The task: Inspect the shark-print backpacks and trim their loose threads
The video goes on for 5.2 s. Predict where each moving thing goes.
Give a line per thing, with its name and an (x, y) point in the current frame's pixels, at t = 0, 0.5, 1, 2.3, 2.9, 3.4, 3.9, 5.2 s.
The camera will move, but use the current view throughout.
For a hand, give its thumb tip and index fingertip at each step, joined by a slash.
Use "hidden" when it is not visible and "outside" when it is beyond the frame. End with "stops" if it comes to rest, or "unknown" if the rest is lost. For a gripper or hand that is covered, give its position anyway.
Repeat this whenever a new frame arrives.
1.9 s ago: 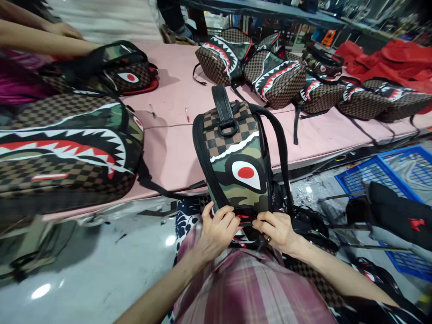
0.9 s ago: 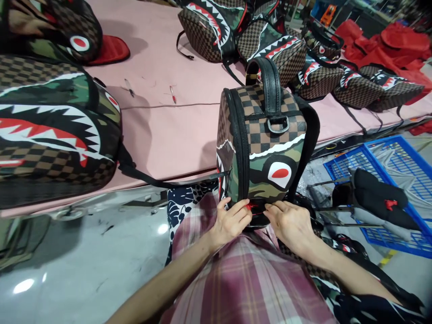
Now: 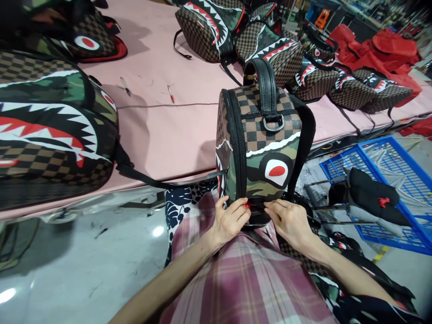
checkered camouflage shark-print backpack: (259, 147) (259, 147) (259, 147) (246, 154) (247, 153) (255, 156) (255, 170) (211, 59)
small black thread snips: (266, 207) (263, 206) (266, 206) hidden hidden (272, 210) (253, 207) (288, 116)
left hand: (245, 211)/(250, 214) (246, 211)/(249, 214) (245, 211)/(249, 214) (238, 210)/(241, 214) (235, 209)/(239, 210) (199, 132)/(196, 115) unknown
right hand: (267, 208)/(264, 205) (263, 207)/(262, 209) (267, 207)/(265, 206) (264, 211)/(264, 215) (263, 211)/(261, 214) (271, 216)/(262, 208) (257, 210)/(249, 205) (276, 110)/(269, 105)

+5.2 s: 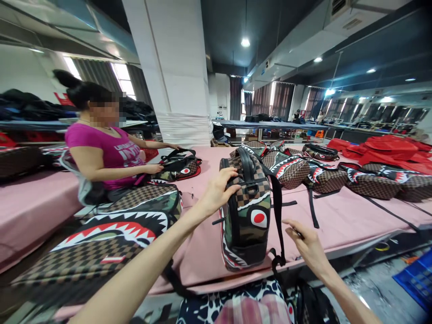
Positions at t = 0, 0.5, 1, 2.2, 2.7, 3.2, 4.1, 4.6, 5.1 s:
checkered camouflage shark-print backpack: (246, 212) (246, 210) (245, 210) (241, 213) (241, 219) (248, 225) (279, 235) stops
small black thread snips: (296, 233) (270, 182) (262, 180) (288, 177) (289, 219) (309, 226) (326, 230) (321, 215) (320, 202)
left hand: (237, 184)/(239, 176) (243, 180)/(243, 184) (243, 178)/(240, 185) (249, 154)/(252, 161) unknown
right hand: (286, 230)/(281, 223) (270, 185)/(269, 182) (259, 179)/(258, 177) (289, 173)/(283, 173) (283, 212)/(284, 193) (294, 221)/(290, 227) (333, 232)/(326, 230) (325, 218)/(319, 218) (321, 205)/(320, 202)

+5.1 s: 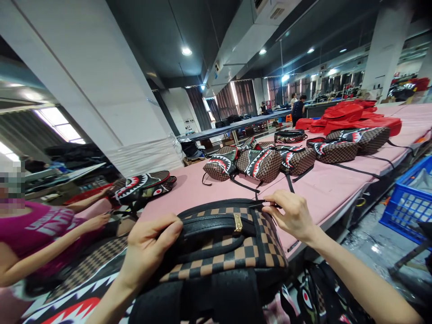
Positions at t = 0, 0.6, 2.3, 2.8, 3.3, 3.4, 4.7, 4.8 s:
checkered camouflage shark-print backpack: (213, 265) (211, 266) (219, 246) (222, 259) (192, 285) (193, 287) (185, 296) (182, 306)
small black thread snips: (263, 203) (260, 206) (254, 256) (182, 258) (168, 256) (169, 257) (180, 250) (185, 246)
left hand: (179, 221)/(171, 244) (178, 221)/(171, 244) (190, 197)/(193, 207) (186, 234)/(187, 220) (166, 254)/(192, 211) (165, 256)/(192, 210) (161, 224)/(175, 224) (159, 226)/(172, 227)
right hand: (265, 205)/(264, 203) (265, 207)/(265, 206) (242, 235)/(247, 229) (192, 240)/(192, 231) (161, 257)/(174, 242) (162, 256)/(174, 241) (184, 248)/(177, 239) (186, 245)/(186, 239)

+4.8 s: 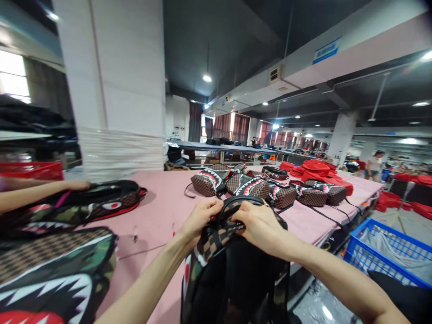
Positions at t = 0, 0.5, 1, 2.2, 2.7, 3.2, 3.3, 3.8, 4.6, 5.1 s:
checkered camouflage shark-print backpack: (236, 270) (230, 280) (234, 272) (255, 265) (240, 265) (247, 259) (245, 260) (246, 266) (248, 263) (247, 263)
small black thread snips: (235, 228) (232, 231) (270, 229) (283, 208) (271, 213) (239, 198) (236, 198) (235, 199) (267, 198) (262, 194)
left hand: (229, 204)/(223, 212) (228, 203)/(225, 211) (227, 203)/(222, 213) (267, 251)/(270, 234) (242, 246)/(242, 215) (248, 258)/(246, 228) (249, 258)/(245, 239) (267, 280)/(265, 254) (236, 201)/(227, 214) (266, 252)/(253, 252)
right hand: (238, 226)/(234, 224) (238, 232)/(234, 229) (279, 229)/(265, 218) (272, 212)/(266, 203) (260, 206)/(254, 210) (230, 206)/(231, 210) (227, 201)/(235, 207) (229, 205)/(235, 212) (262, 208)/(266, 212) (257, 207)/(259, 210)

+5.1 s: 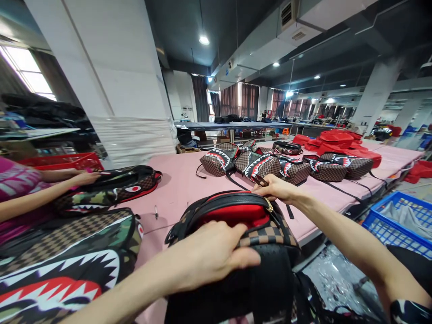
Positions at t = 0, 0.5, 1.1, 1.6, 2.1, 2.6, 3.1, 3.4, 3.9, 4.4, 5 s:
checkered camouflage shark-print backpack: (236, 270) (240, 274) (229, 252) (229, 247) (234, 259) (228, 292) (226, 289) (226, 288) (227, 286) (230, 284) (232, 283)
small black thread snips: (261, 181) (263, 184) (269, 204) (269, 200) (279, 214) (249, 206) (249, 242) (250, 241) (252, 241) (255, 241) (258, 241)
left hand: (259, 262)/(245, 255) (256, 277)/(255, 256) (223, 178)/(224, 183) (196, 248)/(209, 258) (220, 255)/(230, 248) (203, 216)/(216, 219) (201, 261)/(213, 261) (201, 261)/(213, 262) (203, 260)/(202, 255) (237, 239)/(240, 241) (240, 239)/(242, 240)
right hand: (254, 198)/(257, 200) (249, 194)/(256, 199) (251, 211)/(248, 206) (252, 212)/(247, 203) (265, 227)/(264, 222) (238, 212)/(242, 217) (240, 248)/(251, 251) (240, 249)/(249, 251) (244, 245)/(250, 250) (248, 240)/(253, 252) (252, 244)/(253, 236)

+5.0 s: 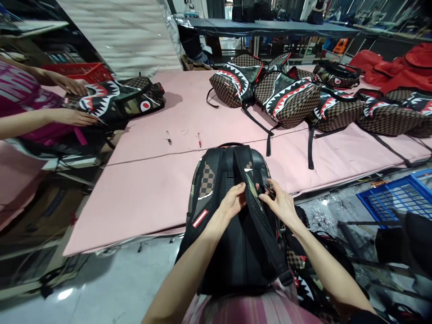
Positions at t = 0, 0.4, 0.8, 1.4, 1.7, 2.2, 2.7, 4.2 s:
small black thread snips: (269, 190) (260, 182) (260, 182) (257, 183) stops

